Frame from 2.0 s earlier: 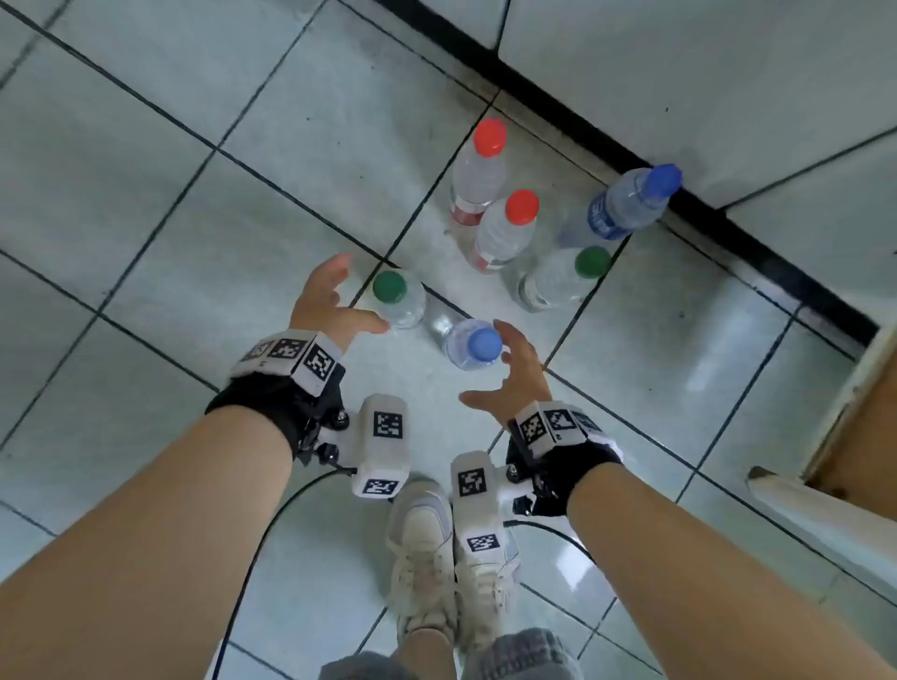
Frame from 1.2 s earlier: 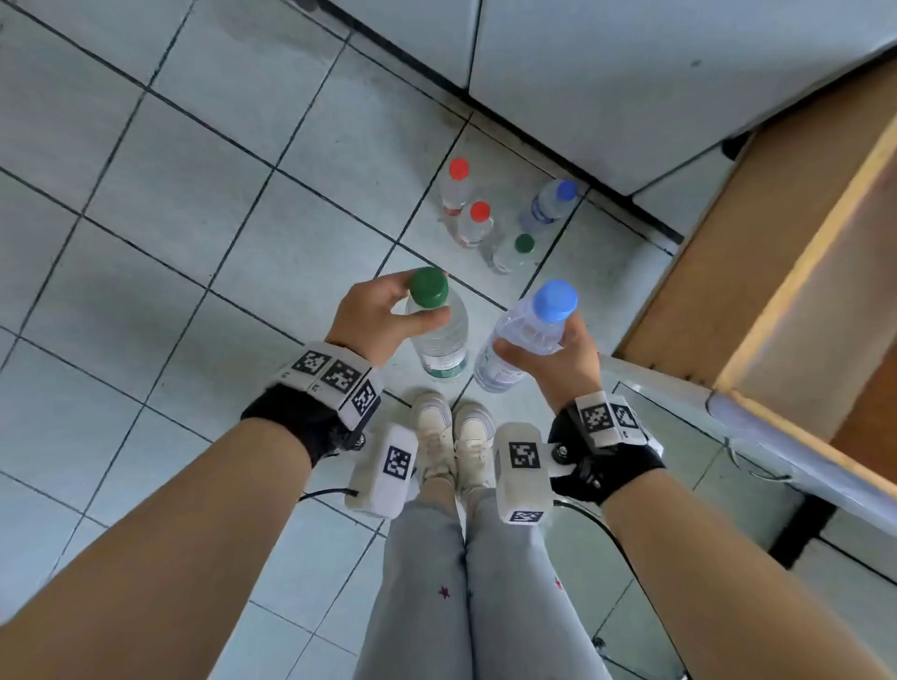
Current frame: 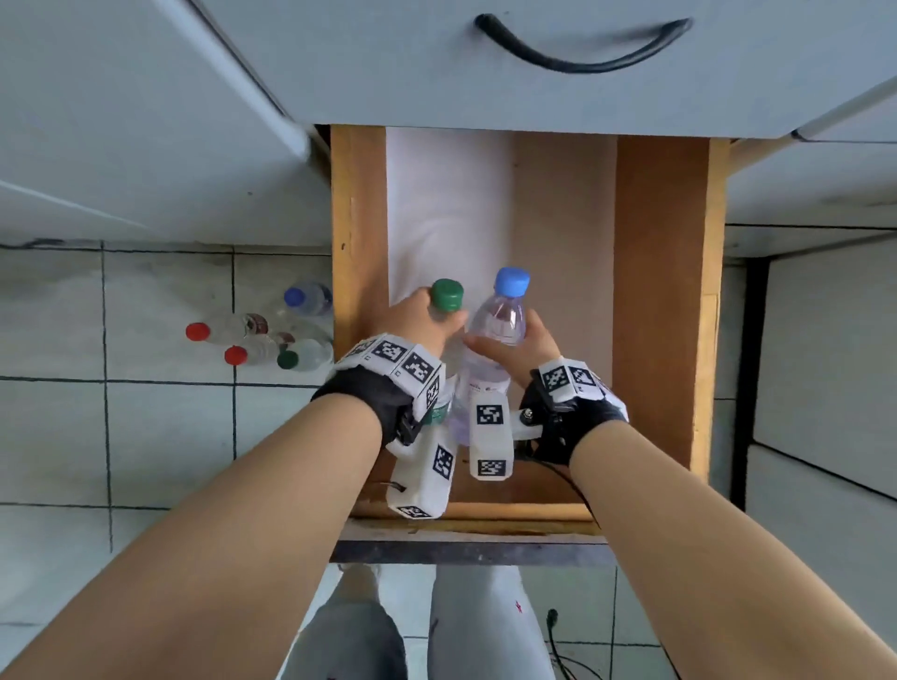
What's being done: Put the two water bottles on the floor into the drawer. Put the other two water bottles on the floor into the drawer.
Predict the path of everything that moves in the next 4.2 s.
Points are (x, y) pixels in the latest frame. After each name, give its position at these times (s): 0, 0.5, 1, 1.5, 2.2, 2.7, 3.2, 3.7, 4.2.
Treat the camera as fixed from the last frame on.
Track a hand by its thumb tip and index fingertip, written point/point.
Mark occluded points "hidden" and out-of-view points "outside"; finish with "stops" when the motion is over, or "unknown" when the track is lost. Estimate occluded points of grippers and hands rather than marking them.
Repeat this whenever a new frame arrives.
green-capped water bottle: (444, 351) (409, 331) (371, 408) stops
blue-capped bottle with pale label: (492, 344) (485, 322) (478, 303) stops
red-capped water bottle: (255, 351) (255, 351) (255, 351) (255, 351) (240, 377) outside (197, 464) (549, 341) (532, 348)
green-capped water bottle: (306, 352) (306, 352) (306, 352) (306, 352) (293, 373) (106, 394) (522, 447) (603, 351) (581, 340)
left hand: (467, 309)/(446, 308) (441, 342)/(438, 329) (142, 315)/(159, 288) (185, 368)/(181, 340) (237, 381)/(235, 357) outside (173, 416)/(174, 336) (580, 292)/(562, 273) (544, 347)/(532, 341)

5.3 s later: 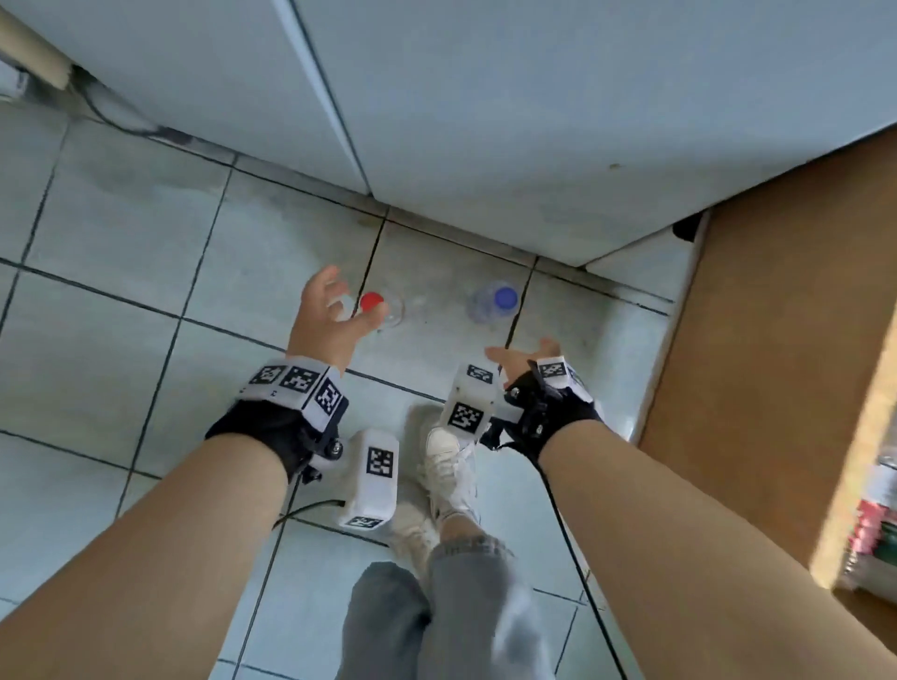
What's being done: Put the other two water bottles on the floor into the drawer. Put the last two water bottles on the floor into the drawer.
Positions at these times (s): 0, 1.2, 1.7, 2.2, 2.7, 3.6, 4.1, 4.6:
red-capped water bottle: (381, 308) (458, 351) hidden (874, 466) (782, 445) (772, 407) (786, 429) (786, 429)
blue-capped bottle with blue label: (495, 303) (703, 399) outside outside outside outside (845, 368) (848, 427)
left hand: (380, 304)/(340, 268) (577, 233)/(484, 240) unknown
right hand: (485, 361)/(537, 336) (631, 398)/(708, 314) outside outside outside/(877, 412) outside (808, 552)/(762, 531) (756, 535)/(727, 523)

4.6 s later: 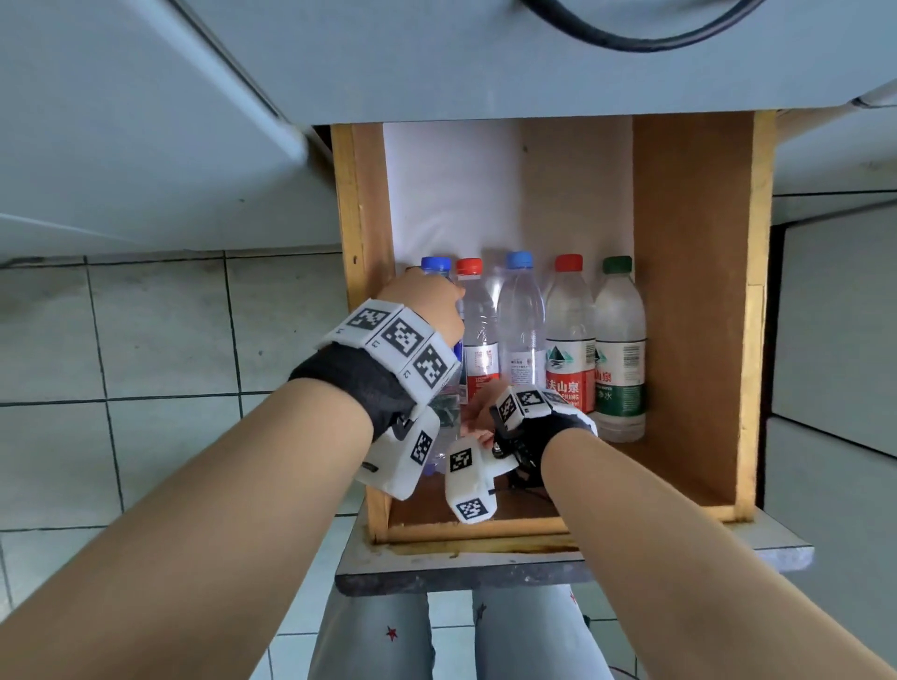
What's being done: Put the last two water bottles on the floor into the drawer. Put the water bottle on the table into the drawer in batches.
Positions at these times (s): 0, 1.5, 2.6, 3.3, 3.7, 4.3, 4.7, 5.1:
white-capped water bottle: hidden hidden (536, 352) (517, 361) outside stops
white-capped water bottle: hidden hidden (598, 342) (562, 347) (563, 359) stops

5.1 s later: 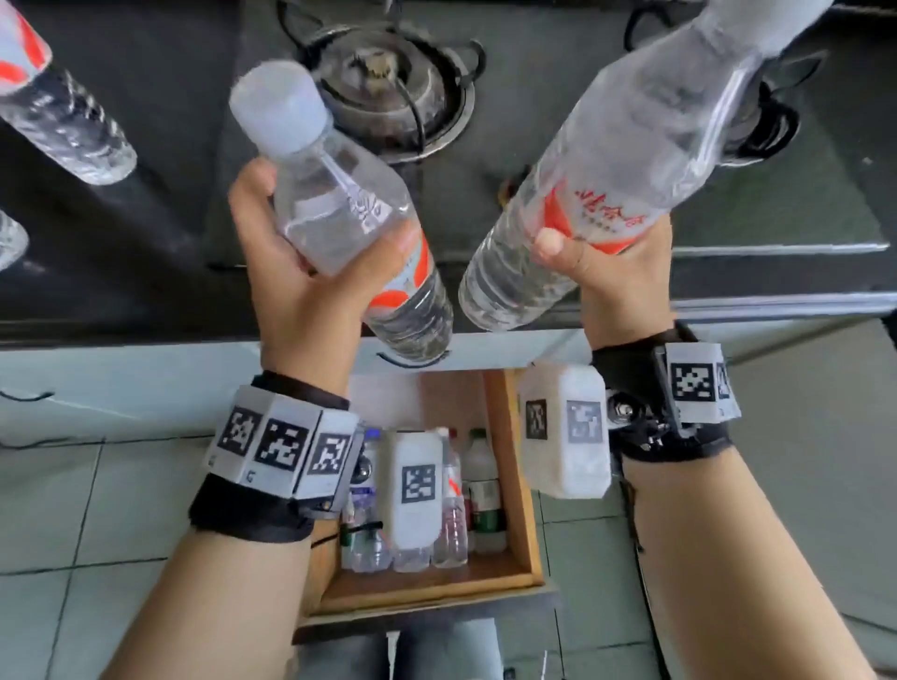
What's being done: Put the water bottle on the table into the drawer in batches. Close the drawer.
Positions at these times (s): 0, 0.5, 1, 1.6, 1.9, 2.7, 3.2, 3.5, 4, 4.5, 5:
white-capped water bottle: (357, 231) (391, 477) (386, 499) (382, 493) stops
white-capped water bottle: (610, 189) (478, 460) (484, 481) (488, 458) (489, 447) stops
white-capped water bottle: (8, 238) (8, 238) (8, 238) (8, 238) (8, 238) outside (325, 404) (423, 469) (427, 492) (426, 497) (423, 502)
white-capped water bottle: (56, 98) (56, 98) (56, 98) (56, 98) (56, 98) (35, 97) (413, 378) (473, 457) (464, 489) stops
left hand: (403, 234)/(309, 164) (413, 453)/(371, 425) (402, 470)/(376, 458) (291, 420)/(296, 417) outside outside (344, 430)/(310, 361) (453, 456)/(413, 435) (421, 485)/(404, 463) (418, 498)/(413, 448) (383, 559)/(399, 566)
right hand: (530, 235)/(571, 163) (437, 482)/(466, 458) (462, 494)/(480, 489) (339, 429)/(333, 443) (107, 247)/(98, 232) outside (371, 408)/(394, 349) (450, 466)/(456, 448) (460, 503)/(477, 479) (463, 505)/(477, 482) (468, 578)/(461, 605)

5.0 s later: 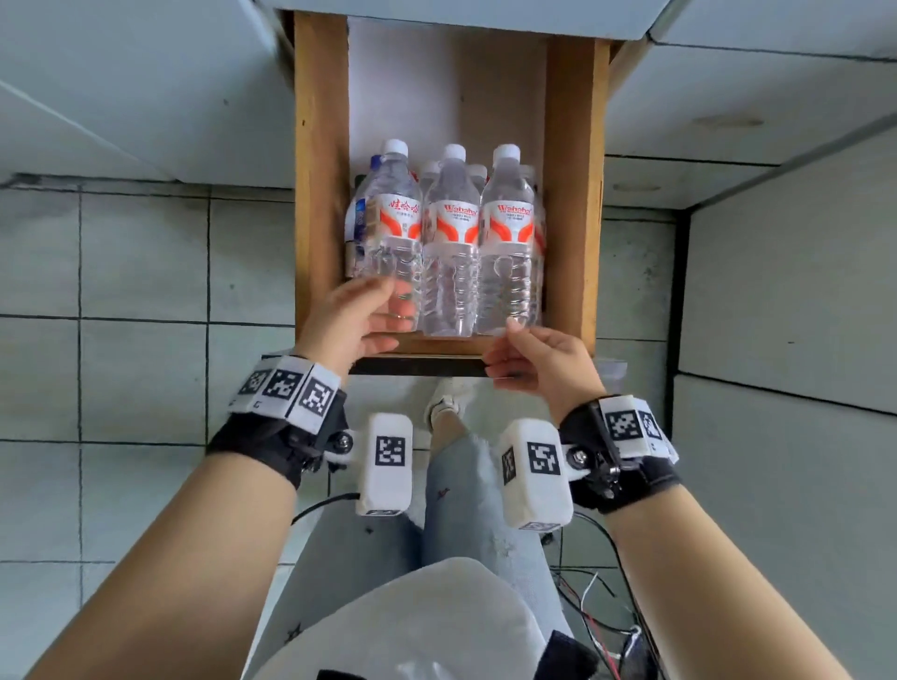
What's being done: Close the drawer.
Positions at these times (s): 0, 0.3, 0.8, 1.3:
wooden drawer: (448, 193) (448, 212) (449, 215) (448, 114)
left hand: (390, 276)/(412, 285) (350, 362)/(367, 392) (344, 357)/(361, 377) (376, 234)/(368, 235)
right hand: (505, 318)/(492, 345) (534, 372)/(509, 399) (543, 366)/(523, 382) (524, 239)/(526, 250)

